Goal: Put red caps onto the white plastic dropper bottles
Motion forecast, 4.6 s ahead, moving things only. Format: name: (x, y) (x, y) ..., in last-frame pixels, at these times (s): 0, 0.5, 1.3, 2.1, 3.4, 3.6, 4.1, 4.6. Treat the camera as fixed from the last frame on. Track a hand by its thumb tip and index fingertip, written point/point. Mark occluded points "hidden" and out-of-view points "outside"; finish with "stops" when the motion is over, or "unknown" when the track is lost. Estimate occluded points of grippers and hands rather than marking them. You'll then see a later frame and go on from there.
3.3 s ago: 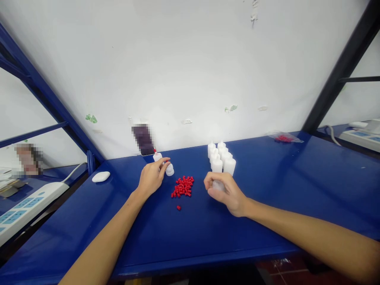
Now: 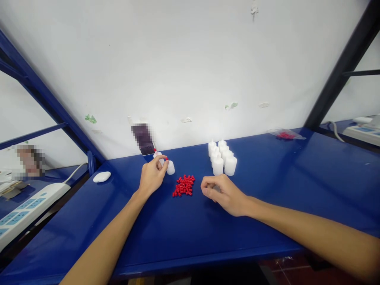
stack of white dropper tops: (216, 188) hidden hidden hidden (215, 189) (216, 185) (244, 147) (236, 148)
small red cap: hidden hidden (201, 185) hidden (164, 154) stops
left hand: (168, 161)/(167, 159) (177, 180)/(179, 180) (198, 187)/(202, 186) (206, 194)/(208, 194) (166, 157)/(165, 154) (164, 155)/(163, 150) (181, 175)/(182, 179) (180, 176)/(181, 181)
right hand: (202, 190)/(208, 197) (207, 186)/(217, 197) (202, 186)/(208, 192) (201, 192)/(199, 191) (209, 192)/(207, 196) (212, 191)/(218, 194) (241, 142)/(248, 145) (231, 151)/(231, 143)

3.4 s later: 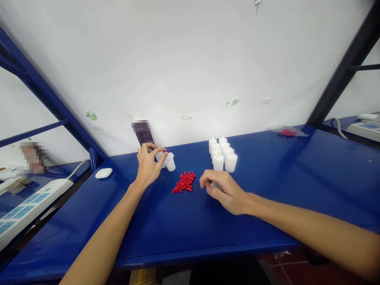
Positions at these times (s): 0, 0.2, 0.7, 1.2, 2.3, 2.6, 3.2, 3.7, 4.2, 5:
stack of white dropper tops: (215, 184) (216, 181) (244, 143) (236, 145) (233, 155) hidden hidden hidden hidden hidden
stack of white dropper tops: (230, 162) (230, 162) (230, 162) (230, 162) (229, 165) (231, 168) (217, 192) (214, 193) (219, 188) (220, 189)
small red cap: hidden hidden hidden hidden hidden hidden (178, 162) (216, 174) (217, 178) (184, 157)
left hand: (166, 153)/(166, 151) (164, 152)/(163, 146) (181, 172)/(182, 175) (181, 173)/(181, 177) (179, 171)/(184, 172) (180, 173)/(188, 172) (179, 163)/(180, 162) (214, 177)/(217, 175) (216, 183)/(220, 179) (216, 178)/(220, 179)
right hand: (209, 188)/(207, 191) (212, 186)/(217, 190) (242, 139)/(249, 142) (231, 147)/(232, 140) (228, 157)/(234, 156) (226, 158)/(232, 159) (206, 188)/(207, 185) (198, 199)/(208, 192) (202, 205)/(219, 193) (211, 175)/(217, 196)

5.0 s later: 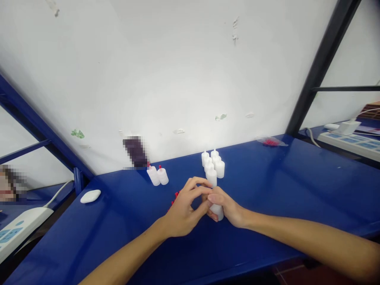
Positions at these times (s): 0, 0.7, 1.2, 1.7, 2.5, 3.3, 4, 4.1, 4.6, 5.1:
stack of white dropper tops: (217, 210) (216, 207) (206, 208) (198, 220) (200, 206) (202, 204) (205, 202) (206, 201) (196, 201) (202, 205)
white dropper top: (214, 203) (161, 168) stops
white dropper top: hidden hidden hidden (197, 220) (198, 206) (170, 199) (155, 194) stops
small red cap: (178, 175) (159, 162) stops
small red cap: hidden hidden hidden hidden (192, 202) (166, 192) (153, 186) hidden hidden hidden
left hand: (212, 200)/(216, 199) (158, 163)/(158, 162) (171, 194)/(175, 193) (175, 195)/(179, 194) (190, 204)/(192, 203) (194, 212)/(194, 214) (155, 189)/(151, 193) (155, 184)/(153, 184) (172, 196)/(180, 196) (174, 196)/(179, 195)
right hand: (207, 196)/(214, 217) (207, 197)/(212, 212) (194, 208)/(203, 218) (189, 232)/(197, 226) (192, 203)/(198, 211) (191, 209)/(204, 214) (190, 211)/(200, 208) (195, 208)/(201, 208) (194, 204)/(197, 214) (195, 193)/(202, 209)

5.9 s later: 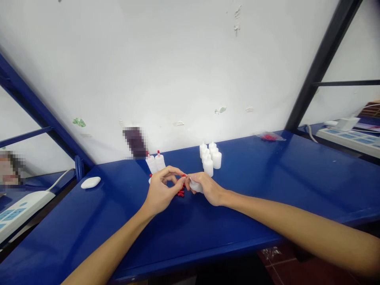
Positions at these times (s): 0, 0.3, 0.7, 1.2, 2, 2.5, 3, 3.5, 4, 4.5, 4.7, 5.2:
white dropper top: (193, 184) (195, 183) (196, 188) (175, 183) (152, 177) (152, 177) (152, 177) (152, 177) (152, 177) (152, 177) (152, 177) hidden
white dropper top: hidden hidden hidden hidden hidden hidden hidden (194, 188) hidden hidden hidden (158, 179)
small red cap: (185, 176) (190, 177) (187, 182) (169, 177) (149, 172) (149, 172) (149, 172) (149, 172) (149, 172) (149, 172) (149, 172) hidden
left hand: (185, 178)/(183, 175) (190, 179)/(191, 177) (192, 185)/(192, 184) (193, 190)/(196, 190) (155, 174)/(152, 175) (171, 182)/(177, 181) (171, 181)/(175, 181) (189, 189)/(194, 188) (187, 191)/(193, 191) (191, 194)/(196, 192) (183, 186)/(187, 186) (162, 182)/(161, 182)
right hand: (192, 175)/(191, 192) (191, 174)/(192, 192) (189, 183)/(194, 195) (190, 189)/(187, 190) (191, 188)/(188, 194) (188, 186)/(191, 197) (192, 185)/(199, 195) (193, 194)/(189, 189) (186, 190)/(185, 186) (192, 189)/(186, 192) (186, 187)/(182, 182) (188, 190)/(185, 192)

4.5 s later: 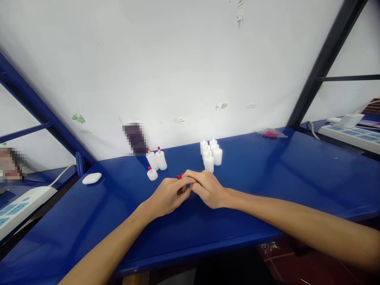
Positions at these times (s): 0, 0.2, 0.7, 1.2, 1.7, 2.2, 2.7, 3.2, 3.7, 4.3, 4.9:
stack of white dropper tops: hidden hidden hidden (202, 180) (199, 185) hidden hidden hidden hidden (195, 176) (195, 183)
white dropper top: hidden hidden (158, 175) (153, 176) (149, 168) stops
left hand: (191, 189)/(196, 188) (182, 181)/(187, 182) (162, 177)/(160, 178) (159, 177)/(158, 175) (144, 165)/(146, 164) (138, 166)/(138, 169) (148, 196)/(150, 182) (159, 203)/(156, 184) (170, 198)/(165, 180) (185, 166)/(188, 173) (172, 191)/(166, 192)
right hand: (192, 184)/(186, 188) (186, 183)/(182, 178) (188, 186)/(185, 188) (187, 188)/(191, 184) (187, 187)/(188, 189) (185, 183)/(182, 183) (164, 174)/(160, 173) (164, 174)/(163, 174) (169, 175)/(178, 184) (188, 173)/(186, 177) (184, 184)/(189, 195)

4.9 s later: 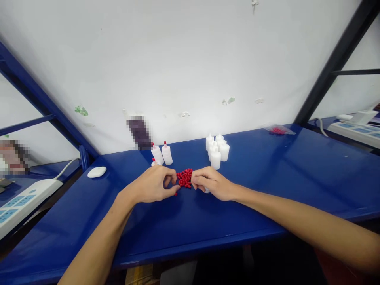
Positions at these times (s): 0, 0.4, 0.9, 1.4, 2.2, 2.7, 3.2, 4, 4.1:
stack of white dropper tops: (205, 179) (205, 184) (208, 188) (212, 193) (216, 144) hidden hidden hidden hidden
stack of white dropper tops: (216, 160) (216, 160) (216, 160) (216, 160) (216, 160) (214, 162) (216, 165) (201, 184) (201, 186)
left hand: (180, 186)/(174, 187) (183, 188)/(180, 190) (189, 177)/(192, 176) (188, 176)/(193, 175) (188, 177)/(193, 177) (188, 177)/(193, 177) (189, 177)/(192, 177) (194, 173)/(193, 169) (195, 175)/(195, 171)
right hand: (192, 179)/(198, 191) (192, 176)/(195, 190) (198, 177)/(206, 189) (209, 198)/(208, 203) (213, 143)/(207, 143) (214, 152)/(206, 152) (214, 155)/(208, 155) (188, 179)/(191, 186) (185, 178)/(187, 184)

